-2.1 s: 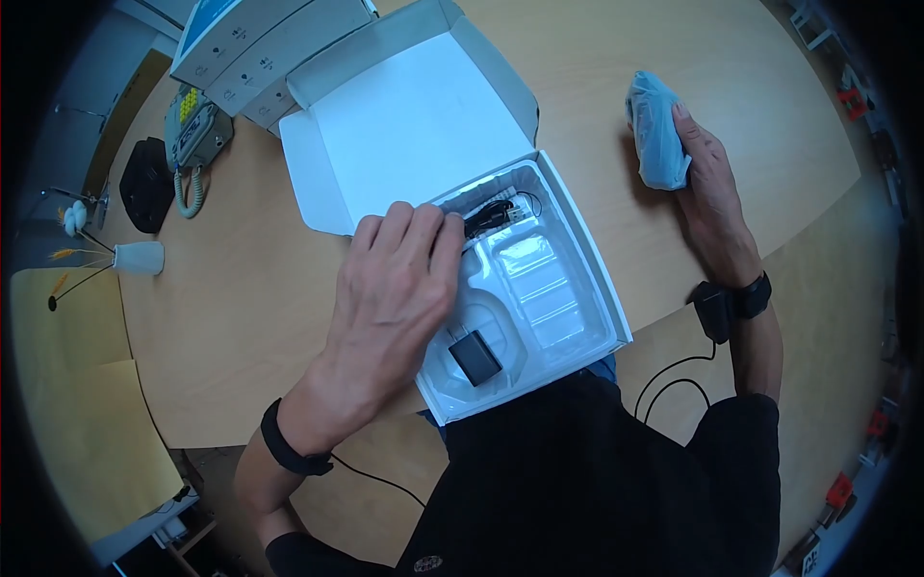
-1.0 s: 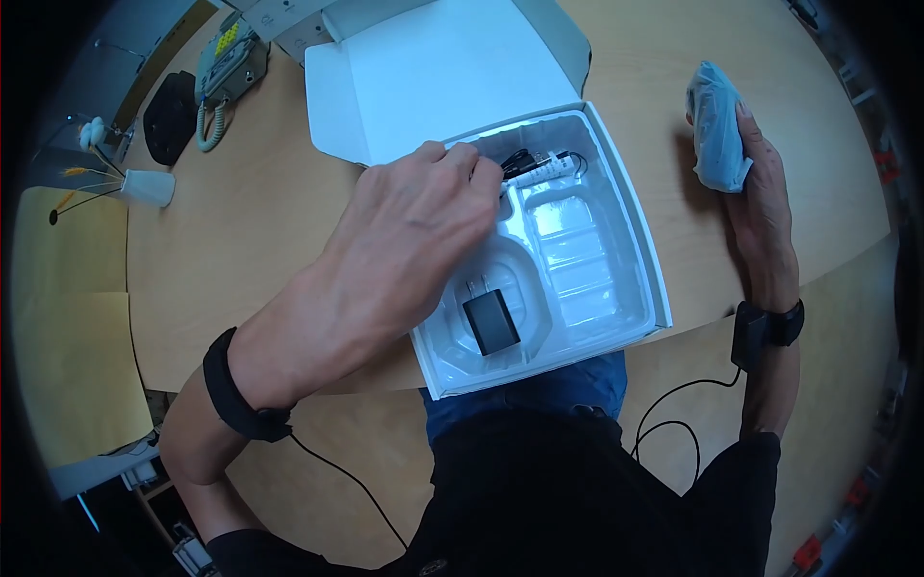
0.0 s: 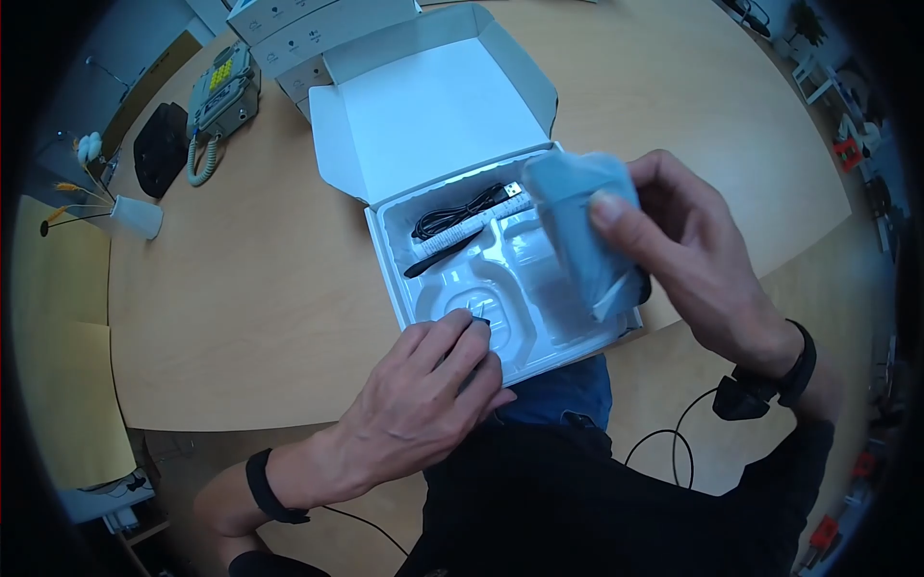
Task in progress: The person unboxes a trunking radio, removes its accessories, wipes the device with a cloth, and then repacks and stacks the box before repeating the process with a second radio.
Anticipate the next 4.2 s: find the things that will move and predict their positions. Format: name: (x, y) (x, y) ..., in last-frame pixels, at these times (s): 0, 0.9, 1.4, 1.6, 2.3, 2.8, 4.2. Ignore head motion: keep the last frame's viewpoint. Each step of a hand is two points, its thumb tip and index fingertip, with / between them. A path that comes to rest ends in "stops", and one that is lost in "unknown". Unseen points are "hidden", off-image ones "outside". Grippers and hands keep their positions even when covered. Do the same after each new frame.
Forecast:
blue and white cardboard radio box: (476, 224) (476, 224) (476, 224) (476, 224) (481, 245) (483, 257) (475, 207)
black handheld radio: (589, 238) (542, 274) (545, 295) (565, 331) stops
translucent white protective bag: (586, 234) (539, 274) (543, 293) (562, 331) stops
folded white paper leaflet: (474, 226) (474, 226) (485, 214) (498, 272) stops
left hand: (493, 401)/(492, 362) (486, 399)/(484, 355) (425, 280)/(441, 237) (411, 243)/(400, 195) (350, 183)/(366, 201) (340, 219)/(359, 217) (367, 208)/(362, 219)
right hand: (606, 201)/(605, 201) (569, 282)/(555, 230) (557, 303)/(507, 241) (568, 277)/(533, 203) (566, 152)/(549, 142) (597, 170)/(588, 188) (592, 166)/(575, 138)

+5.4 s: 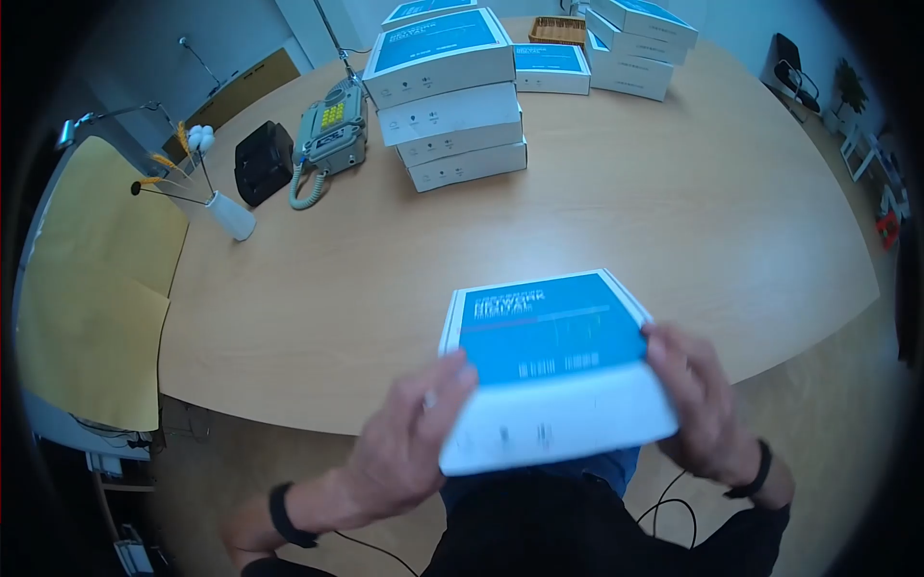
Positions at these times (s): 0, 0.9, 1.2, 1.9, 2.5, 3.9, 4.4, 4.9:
blue and white cardboard radio box: (552, 364) (551, 304) (549, 308) (525, 101) (430, 20) (433, 27) stops
left hand: (455, 418)/(474, 368) (413, 273)/(421, 297) (449, 335)/(446, 241) (425, 220)/(387, 65) (356, 27)/(382, 38) (358, 174)/(361, 201) stops
right hand: (643, 389)/(644, 343) (690, 247)/(706, 297) (664, 302)/(643, 224) (702, 180)/(674, 82) outside (622, 134)/(628, 166) stops

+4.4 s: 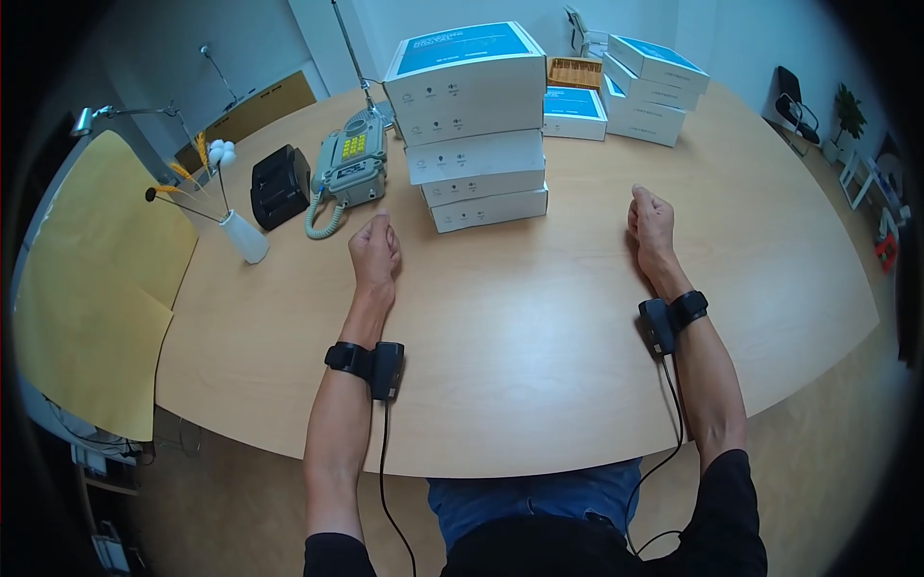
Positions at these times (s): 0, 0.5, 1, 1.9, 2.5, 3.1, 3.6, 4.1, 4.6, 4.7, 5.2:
left hand: (383, 209)/(385, 237) (383, 208)/(385, 237) (381, 207)/(384, 237) (384, 206)/(387, 236) (384, 207)/(389, 236) (335, 212)/(360, 203) (347, 208)/(392, 219) (359, 207)/(349, 203) (391, 223)/(365, 202) stops
right hand: (635, 184)/(641, 214) (633, 184)/(637, 214) (631, 184)/(633, 215) (628, 183)/(627, 213) (627, 182)/(626, 212) (644, 176)/(625, 195) (669, 174)/(620, 179) (645, 173)/(632, 176) (640, 174)/(633, 176) (639, 176)/(633, 177) (634, 180)/(620, 183)

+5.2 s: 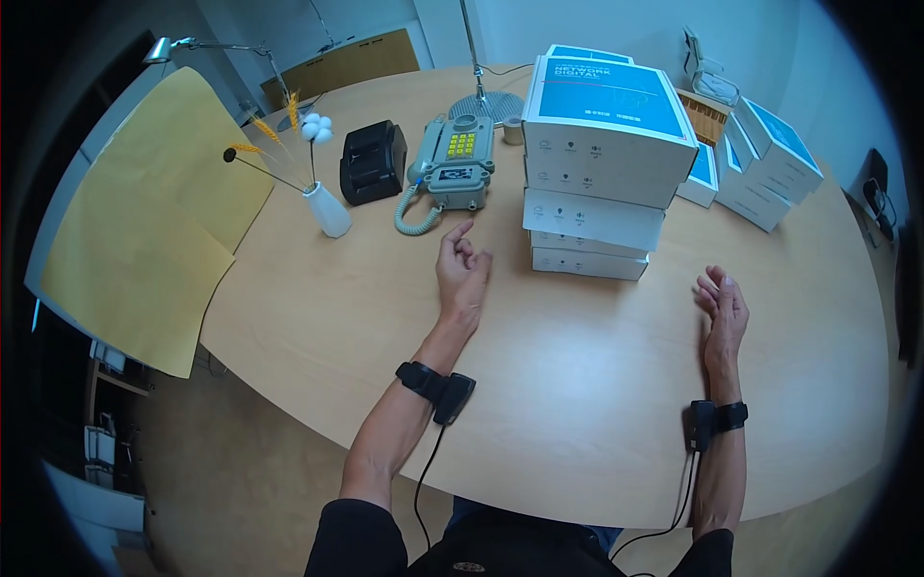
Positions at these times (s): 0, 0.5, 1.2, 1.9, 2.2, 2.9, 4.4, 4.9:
blue and white cardboard radio box: (608, 115) (608, 115) (608, 115) (608, 115) (617, 115) (634, 414) (576, 452) (610, 455)
left hand: (491, 250)/(468, 223) (495, 254)/(480, 260) (467, 235)/(475, 226) (557, 220)/(495, 150) (576, 177)/(607, 112) (606, 526)/(644, 483) (496, 511)/(503, 495) (541, 564)/(606, 525)
right hand: (729, 277)/(714, 269) (719, 281)/(705, 277) (720, 278)/(699, 280) (717, 277)/(698, 282) (715, 279)/(697, 285) (731, 442)/(724, 397) (658, 505)/(661, 480) (679, 531)/(694, 510)

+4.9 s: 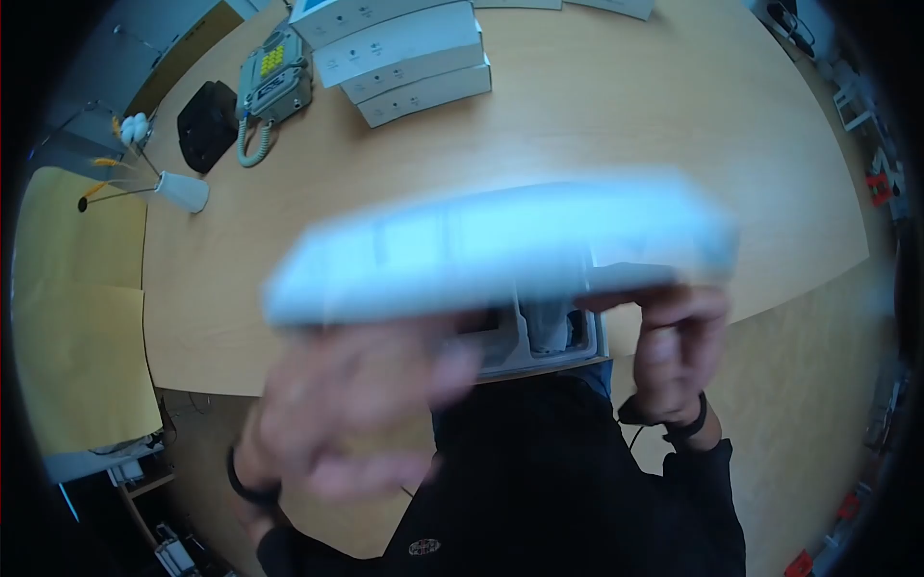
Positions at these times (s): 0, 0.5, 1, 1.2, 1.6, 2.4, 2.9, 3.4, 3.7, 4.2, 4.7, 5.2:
blue and white cardboard radio box: (505, 274) (495, 231) stops
black handheld radio: (549, 320) (549, 320) (549, 320) (549, 320) (549, 320) (549, 320) (549, 320) (549, 320) (549, 320) (576, 286) (598, 257) (635, 212)
translucent white protective bag: (549, 320) (549, 320) (549, 320) (549, 320) (549, 320) (549, 320) (549, 320) (549, 320) (549, 320) (580, 283) (605, 251) (649, 211)
black USB power adapter: hidden (486, 341) (486, 341) (486, 341) (513, 338) (574, 329) (737, 125) (694, 128) (664, 131) stops
coiled black USB cable and wrist strap: hidden (506, 241) (506, 250) (497, 224) (650, 158) (706, 157) stops
folded white paper leaflet: hidden (519, 252) (513, 227) (458, 150) (681, 156) (671, 141) (671, 141) (637, 139) (645, 149) stops
left hand: (428, 451)/(464, 365) (468, 300)/(490, 256) (465, 265)/(461, 246) (465, 224)/(463, 203) (544, 296)/(567, 229) (537, 329)/(554, 279) (433, 340)/(429, 290) (437, 341)/(448, 295) (430, 316)/(449, 268) (426, 319)/(433, 258) (517, 294)/(521, 217) (542, 189)/(522, 113)
right hand: (641, 348)/(651, 311) (561, 364)/(563, 316) (546, 306)/(548, 263) (555, 315)/(557, 238) (659, 115)/(627, 127) (582, 350)/(566, 274) (734, 132)/(737, 121) (642, 153)/(659, 131) (581, 285)/(569, 223) (546, 347)/(535, 278) (628, 234)/(565, 209) (696, 228)/(638, 173)

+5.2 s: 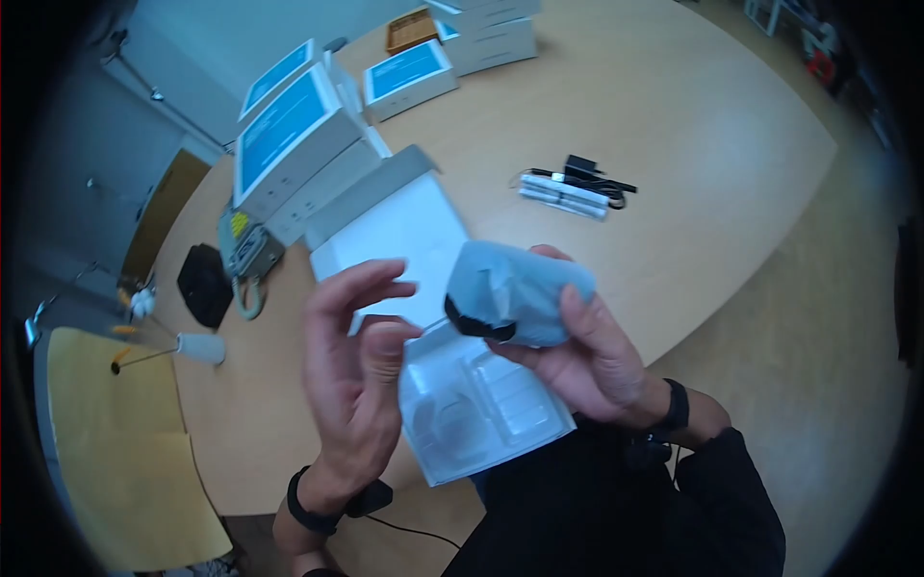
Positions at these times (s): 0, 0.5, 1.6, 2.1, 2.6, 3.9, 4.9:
black handheld radio: (517, 294) (479, 322) (615, 138) (596, 147) (599, 147) (686, 133) (582, 192)
translucent white protective bag: (523, 291) (481, 320) (360, 373) (474, 345) (669, 118) (627, 158) (627, 158)
coiled black USB cable and wrist strap: (598, 186) (598, 186) (598, 186) (598, 186) (598, 186) (605, 197) (507, 195)
left hand: (402, 332)/(385, 272) (422, 339)/(410, 289) (227, 355)/(238, 340) (371, 303)/(374, 291) (439, 359)/(431, 342) (595, 150)/(581, 148) (329, 324)/(349, 331)
right hand: (573, 284)/(524, 249) (570, 270)/(478, 262) (609, 154)/(607, 128) (599, 176)/(590, 136) (652, 96)/(638, 109) (682, 123)/(680, 110) (468, 249)/(484, 225)

